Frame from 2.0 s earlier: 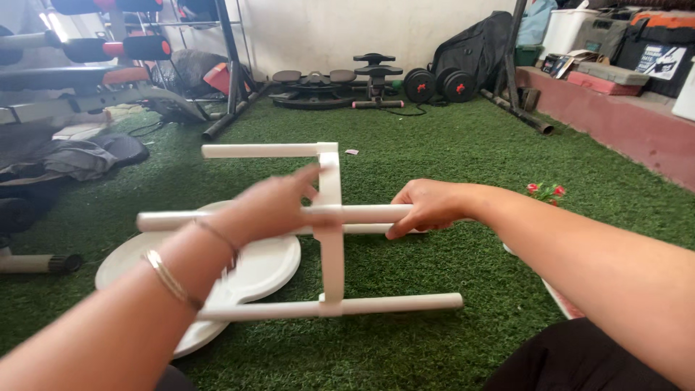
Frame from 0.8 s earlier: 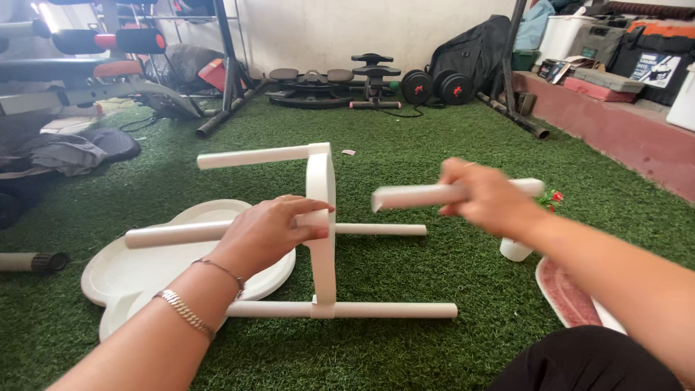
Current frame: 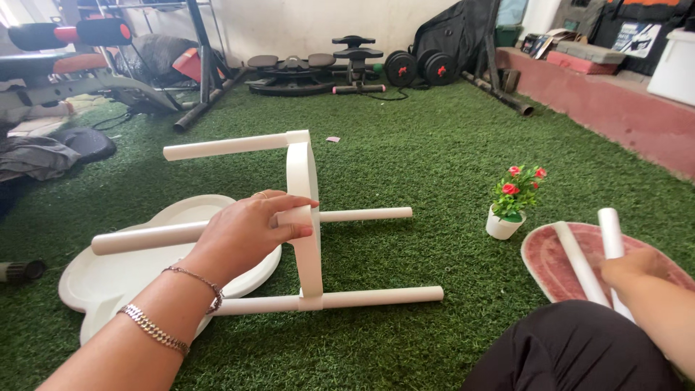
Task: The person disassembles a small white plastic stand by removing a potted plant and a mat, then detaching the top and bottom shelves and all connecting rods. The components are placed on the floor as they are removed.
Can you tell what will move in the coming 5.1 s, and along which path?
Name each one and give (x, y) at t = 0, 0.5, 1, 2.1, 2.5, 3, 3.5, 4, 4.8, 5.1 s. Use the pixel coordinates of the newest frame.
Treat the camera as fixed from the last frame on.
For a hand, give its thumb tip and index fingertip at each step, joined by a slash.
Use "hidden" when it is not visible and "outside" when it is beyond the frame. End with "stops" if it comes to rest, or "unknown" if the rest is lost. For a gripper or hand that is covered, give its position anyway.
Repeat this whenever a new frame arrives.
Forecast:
round white plastic shelf: (305, 228) (305, 227) (322, 227) (332, 205) (332, 212) (335, 233) (333, 242) (335, 221) (338, 232) (343, 236)
white plastic rod: (616, 266) (588, 285) (581, 266) stops
white plastic rod: (382, 296) (382, 296) (428, 280) (430, 222) (434, 209) (437, 196) (437, 216) (435, 213) (439, 217) (454, 226)
left hand: (313, 233)/(313, 208) (313, 229)/(312, 202) (314, 136)/(305, 133) (329, 232)/(333, 214) (348, 228)/(333, 203) (357, 214)/(342, 197) (347, 199)/(336, 213) (346, 204)/(339, 216) (354, 234)/(346, 217) (359, 239)/(349, 220)
right hand: (590, 274)/(590, 272) (550, 233)/(569, 211) (370, 315)/(380, 309) (365, 230)/(376, 229) (368, 227)/(376, 218) (375, 218)/(384, 205) (406, 235)/(396, 229) (405, 228)/(393, 210) (406, 221)/(397, 209) (409, 220)/(411, 240)

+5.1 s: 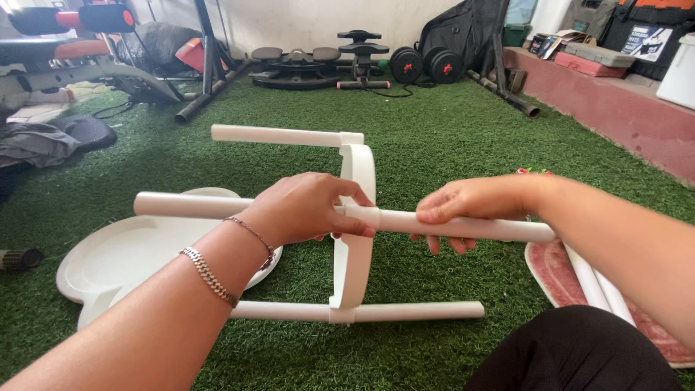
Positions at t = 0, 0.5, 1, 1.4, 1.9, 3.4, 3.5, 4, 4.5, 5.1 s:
round white plastic shelf: (355, 234) (352, 229) (359, 230) (356, 232) (358, 230) (363, 228) (359, 225) (334, 214) (344, 214) (354, 205)
white plastic rod: (467, 227) (459, 232) (469, 198) (498, 193) (680, 295) (646, 315) stops
white plastic rod: (419, 312) (419, 312) (419, 312) (419, 312) (419, 312) (475, 207) (473, 209) (596, 214) outside (659, 311)
left hand: (374, 237)/(362, 217) (367, 239)/(360, 224) (372, 218)/(364, 207) (366, 217)/(357, 209) (372, 223)/(356, 214) (378, 245)/(371, 212) (376, 243)/(371, 214) (346, 227)/(336, 203) (354, 226)/(342, 203) (361, 219)/(351, 197)
right hand: (421, 220)/(421, 239) (415, 236)/(418, 250) (414, 216)/(424, 197) (467, 212)/(467, 200) (661, 280)/(662, 284) (405, 237)/(402, 228) (401, 239)/(398, 232) (557, 191)/(571, 167) (664, 303)/(669, 315) (633, 263)/(649, 267)

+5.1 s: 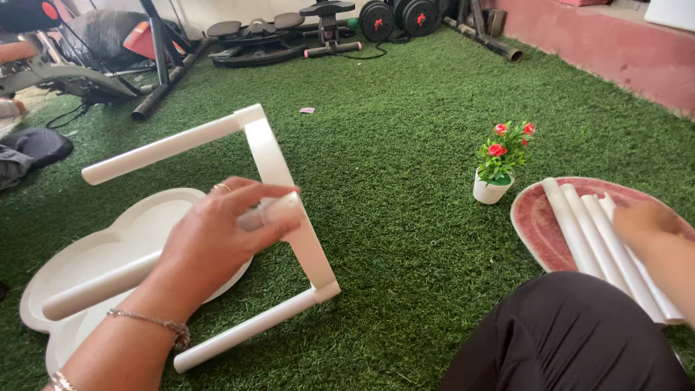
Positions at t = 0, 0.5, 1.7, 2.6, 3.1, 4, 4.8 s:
round white plastic shelf: (288, 204) (281, 108) (175, 173) (264, 260) (253, 263) (256, 271) (259, 224)
white plastic rod: (643, 258) hidden hidden hidden hidden (634, 281) (634, 281)
white plastic rod: (245, 329) (245, 329) (350, 61) (381, 130) (397, 141) (396, 175) (397, 179)
left hand: (296, 221)/(286, 194) (191, 66)/(196, 42) (178, 89)/(146, 79) (262, 190)/(247, 158) (266, 195)/(249, 176) (284, 223)/(250, 186) (284, 230)/(286, 180)
right hand: (616, 209)/(633, 210) (456, 160)/(438, 172) (269, 93)/(294, 92) (312, 178)/(318, 164) (311, 179)/(315, 167) (328, 220)/(353, 207) (321, 222)/(343, 213)

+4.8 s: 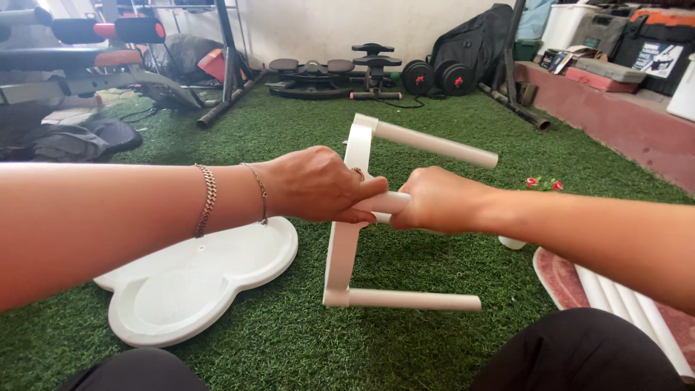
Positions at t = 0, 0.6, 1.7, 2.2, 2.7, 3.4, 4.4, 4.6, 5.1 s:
round white plastic shelf: (347, 217) (338, 232) (332, 276) (329, 261) (327, 260) (354, 248) (359, 235) (354, 235) (338, 250)
white plastic rod: (445, 210) (461, 192) (450, 175) (430, 160) (487, 128) (683, 321) hidden hidden outside
white plastic rod: (437, 144) (437, 144) (437, 144) (437, 144) (437, 144) (437, 144) (435, 175) (425, 169) (441, 160)
left hand: (372, 223)/(377, 187) (379, 221)/(384, 186) (351, 193)/(348, 184) (339, 185)/(334, 174) (335, 182)/(337, 176) (366, 202)/(370, 180) (380, 339)/(399, 298) (381, 340)/(381, 278) (352, 174)/(331, 157)
right hand: (397, 225)/(411, 223) (414, 215)/(431, 211) (412, 172)/(434, 201) (419, 165)/(426, 172) (510, 157)/(524, 132) (683, 331)/(682, 334) (391, 194)/(393, 180) (387, 186)/(399, 181) (386, 182)/(393, 177)

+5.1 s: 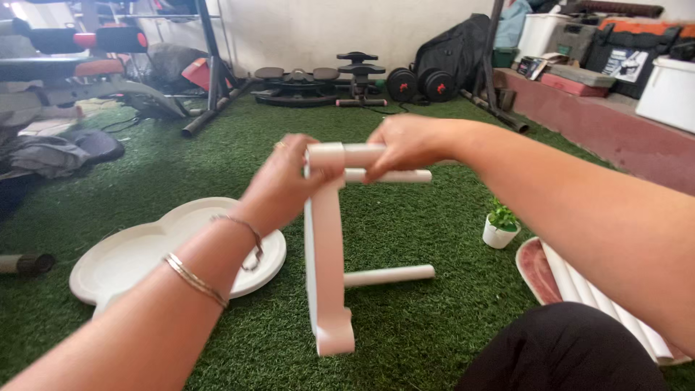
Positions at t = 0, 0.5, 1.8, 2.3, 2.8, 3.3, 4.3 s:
round white plastic shelf: (325, 248) (317, 270) (316, 265) (314, 263) (313, 263) (316, 260) (317, 258)
white plastic rod: (418, 155) (419, 195) (420, 173) (429, 175) (443, 184) (449, 174) (456, 170)
left hand: (337, 172)/(316, 157) (347, 198)/(339, 173) (337, 182)/(324, 165) (339, 181)/(326, 165) (346, 182)/(335, 163) stops
right hand: (370, 180)/(377, 175) (376, 212)/(394, 210) (407, 187)/(422, 178) (447, 180)/(449, 183) (470, 184)/(469, 209) (488, 191)/(471, 181) (505, 192)/(502, 175)

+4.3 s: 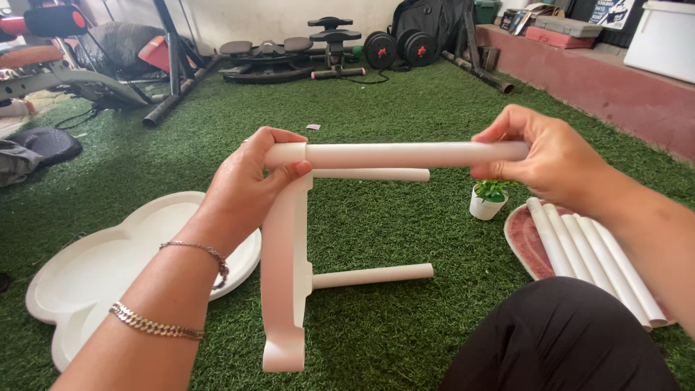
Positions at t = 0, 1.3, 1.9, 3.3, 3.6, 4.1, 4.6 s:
round white plastic shelf: (285, 255) (279, 248) (282, 247) (289, 226) (290, 222) (266, 269) (245, 291)
white plastic rod: (418, 153) (576, 229) (549, 240) hidden hidden (532, 240) (532, 240)
white plastic rod: (371, 174) (371, 174) (371, 174) (344, 137) (361, 146) (367, 180) (351, 192)
left hand: (310, 164)/(299, 145) (288, 159)/(277, 145) (287, 156)/(275, 143) (316, 278)/(307, 265) (307, 257)/(277, 230) (283, 168)/(281, 134) (275, 174)/(276, 164)
right hand: (486, 164)/(482, 145) (628, 254)/(618, 251) (562, 254)/(577, 254) (418, 109)/(400, 132) (427, 124)/(414, 134) (418, 161)/(393, 174) (398, 158)/(412, 199)

